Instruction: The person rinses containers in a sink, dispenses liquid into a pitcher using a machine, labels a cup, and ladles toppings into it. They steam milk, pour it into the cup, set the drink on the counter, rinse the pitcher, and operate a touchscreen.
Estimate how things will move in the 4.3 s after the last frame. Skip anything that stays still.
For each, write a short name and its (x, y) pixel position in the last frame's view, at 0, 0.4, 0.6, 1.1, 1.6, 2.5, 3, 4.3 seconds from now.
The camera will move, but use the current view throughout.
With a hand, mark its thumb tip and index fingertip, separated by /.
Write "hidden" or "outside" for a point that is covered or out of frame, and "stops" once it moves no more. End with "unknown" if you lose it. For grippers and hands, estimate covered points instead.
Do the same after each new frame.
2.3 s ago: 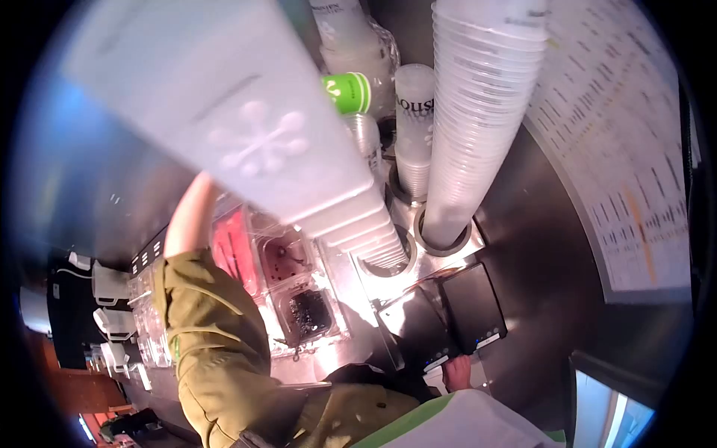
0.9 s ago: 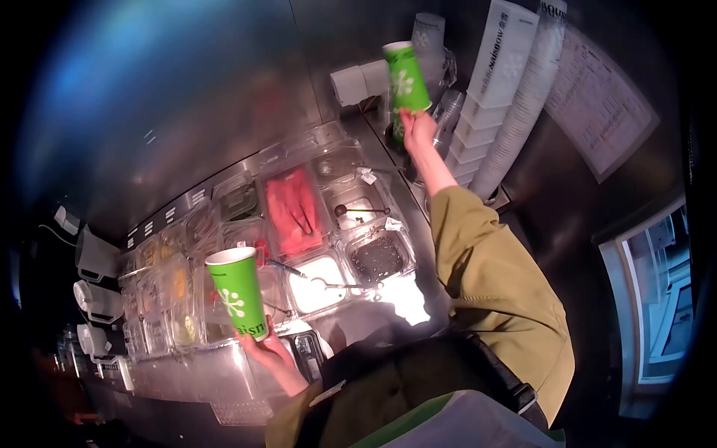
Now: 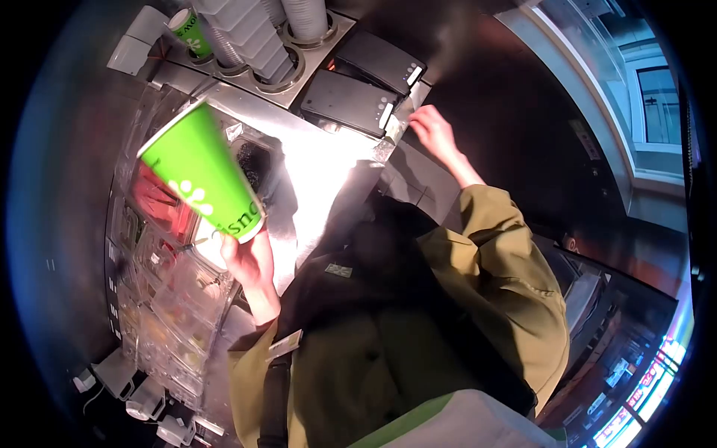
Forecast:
green paper cup: (204, 170) (294, 192) (342, 174) (349, 273) (347, 444) outside outside outside
printed order label: (394, 128) (394, 128) (391, 127) (396, 225) (359, 434) outside outside outside
left hand: (225, 238)/(221, 199) (323, 238)/(318, 210) (368, 218)/(367, 197) (385, 302)/(377, 280) (375, 429)/outside outside outside outside/(199, 446)
right hand: (414, 124)/(414, 119) (397, 118)/(398, 116) (399, 120)/(400, 117) (393, 203)/(378, 189) (352, 439)/(335, 438) outside (222, 443)/(219, 438) (159, 433)/(156, 427)

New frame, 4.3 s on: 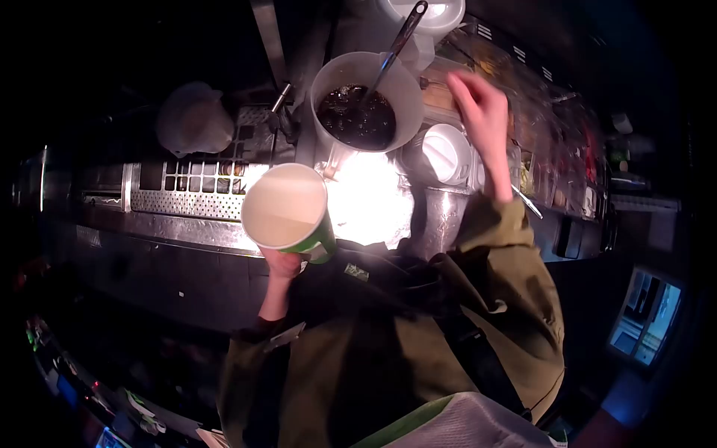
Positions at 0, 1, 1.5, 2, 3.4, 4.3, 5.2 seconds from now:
green paper cup: (289, 213) (342, 247) (353, 235) (346, 235) (376, 212) (363, 215) (364, 216)
black-handled perforated ladle: (391, 58) (398, 129) (424, 129) (415, 141) (417, 121) (429, 114) (432, 102)
left hand: (293, 256)/(267, 205) (349, 291)/(312, 212) (355, 279)/(323, 201) (351, 280)/(316, 204) (378, 257)/(350, 179) (363, 261)/(338, 179) (365, 262)/(338, 179)
right hand: (450, 79)/(452, 75) (421, 114)/(418, 112) (503, 179)/(489, 164) (478, 183)/(466, 173) (453, 104)/(442, 118) (487, 130)/(470, 124) (495, 82)/(468, 90)

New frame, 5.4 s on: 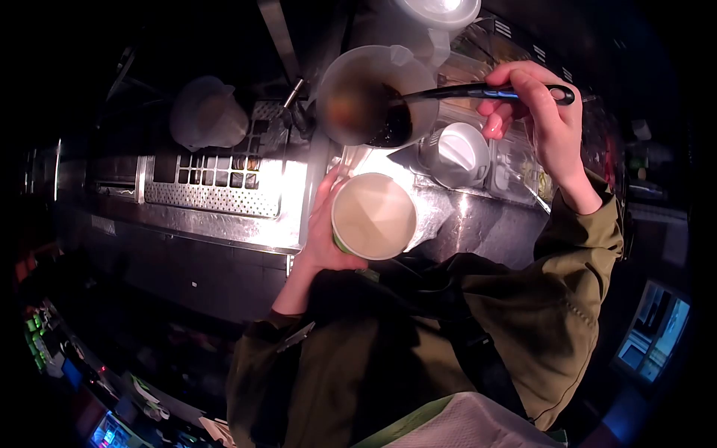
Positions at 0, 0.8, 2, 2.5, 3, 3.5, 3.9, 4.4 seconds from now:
green paper cup: (373, 217) (286, 148) (286, 181) (273, 197) (272, 196) (277, 201) (277, 199) (282, 197)
black-handled perforated ladle: (450, 92) (499, 88) (447, 119) (445, 120) (460, 119) (457, 142) (474, 118) (494, 102)
left hand: (372, 263)/(348, 179) (314, 190)/(246, 128) (304, 190)/(222, 176) (309, 204)/(250, 197) (311, 203)/(249, 196) (314, 209)/(255, 194) (314, 206)/(238, 201) (309, 204)/(247, 197)
right hand: (522, 73)/(492, 78) (643, 181)/(618, 152) (539, 152)/(517, 140) (523, 126)/(492, 122) (526, 146)/(510, 137) (499, 168)/(487, 157) (550, 111)/(521, 116) (597, 130)/(567, 122)

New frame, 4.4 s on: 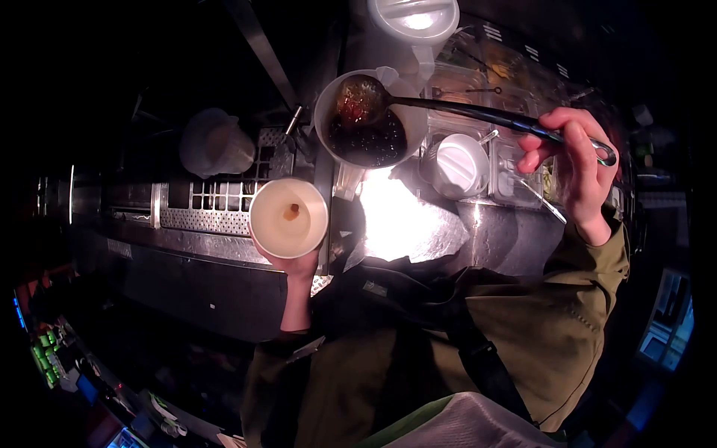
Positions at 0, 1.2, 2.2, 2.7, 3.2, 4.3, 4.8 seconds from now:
green paper cup: (288, 218) (297, 191) (302, 204) (287, 274) (292, 303) (286, 353) (203, 378)
printed order label: hidden hidden hidden hidden hidden (305, 352) (219, 380)
black-handled perforated ladle: (470, 112) (495, 99) (455, 121) (425, 129) (465, 62) stops
white pitcher lid: (459, 164) (459, 164) (459, 164) (459, 164) (459, 164) (371, 109) (365, 112)
left hand: (314, 224)/(255, 220) (328, 218)/(251, 189) (314, 201)/(244, 194) (290, 265)/(263, 233) (296, 293)/(243, 300) (285, 366)/(266, 355) (206, 390)/(195, 382)
right hand: (573, 123)/(543, 121) (625, 142)/(594, 121) (635, 188)/(612, 168) (514, 158)/(492, 144) (473, 100)/(460, 86) (398, 172)/(382, 157) (203, 250)/(200, 221)

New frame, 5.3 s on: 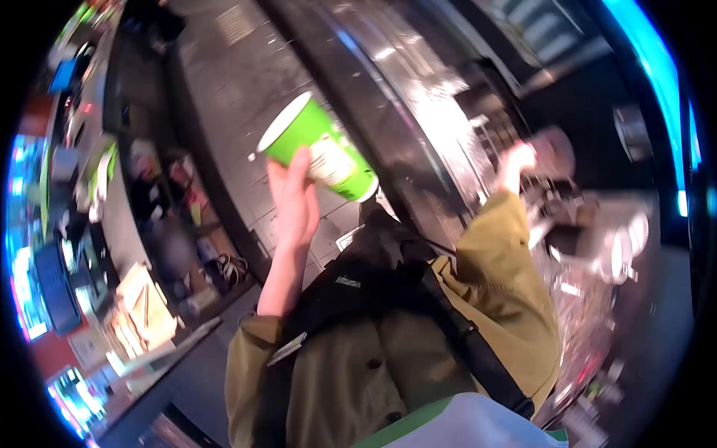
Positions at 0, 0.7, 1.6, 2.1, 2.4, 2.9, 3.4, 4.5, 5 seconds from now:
green paper cup: (318, 149) (228, 5) outside outside outside outside outside outside outside
printed order label: (332, 161) (235, 2) outside outside outside outside outside outside outside
translucent milk pitcher: (547, 155) (454, 16) outside outside outside outside stops
left hand: (299, 151)/(291, 133) outside/(214, 11) outside outside outside outside outside outside outside
right hand: (517, 148)/(520, 151) (458, 29)/(449, 37) outside outside outside outside outside unknown

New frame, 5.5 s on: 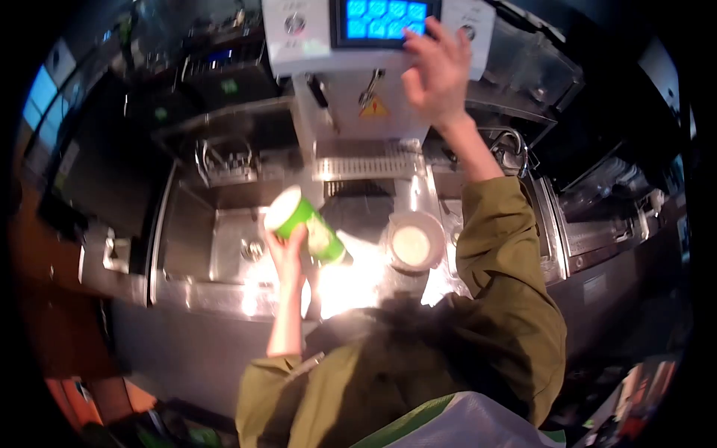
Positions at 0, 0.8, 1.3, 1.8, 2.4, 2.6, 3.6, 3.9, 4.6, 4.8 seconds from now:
green paper cup: (306, 226) (318, 203) (322, 202) (332, 204) (339, 236) (348, 240) (345, 258) (345, 255) (341, 241) (339, 235)
printed order label: (320, 237) (325, 207) (329, 206) (340, 208) (353, 254) hidden hidden hidden hidden hidden
translucent milk pitcher: (413, 242) (413, 242) (413, 242) (415, 240) (455, 170) (461, 145) (403, 137) stops
left hand: (299, 226)/(282, 212) (299, 197)/(294, 188) (302, 194)/(298, 185) (314, 197)/(308, 189) (346, 244)/(317, 223) (362, 260)/(327, 231) (360, 272)/(327, 247) (359, 271)/(327, 247) (355, 256)/(324, 238) (353, 251)/(322, 233)
right hand: (417, 65)/(412, 45) (409, 95)/(404, 78) (425, 123)/(424, 104) (445, 244)/(436, 245) (484, 165)/(475, 170) (493, 138)/(482, 139) (452, 118)/(454, 113) (383, 67)/(400, 35) (387, 283)/(405, 263) (397, 261)/(406, 274)

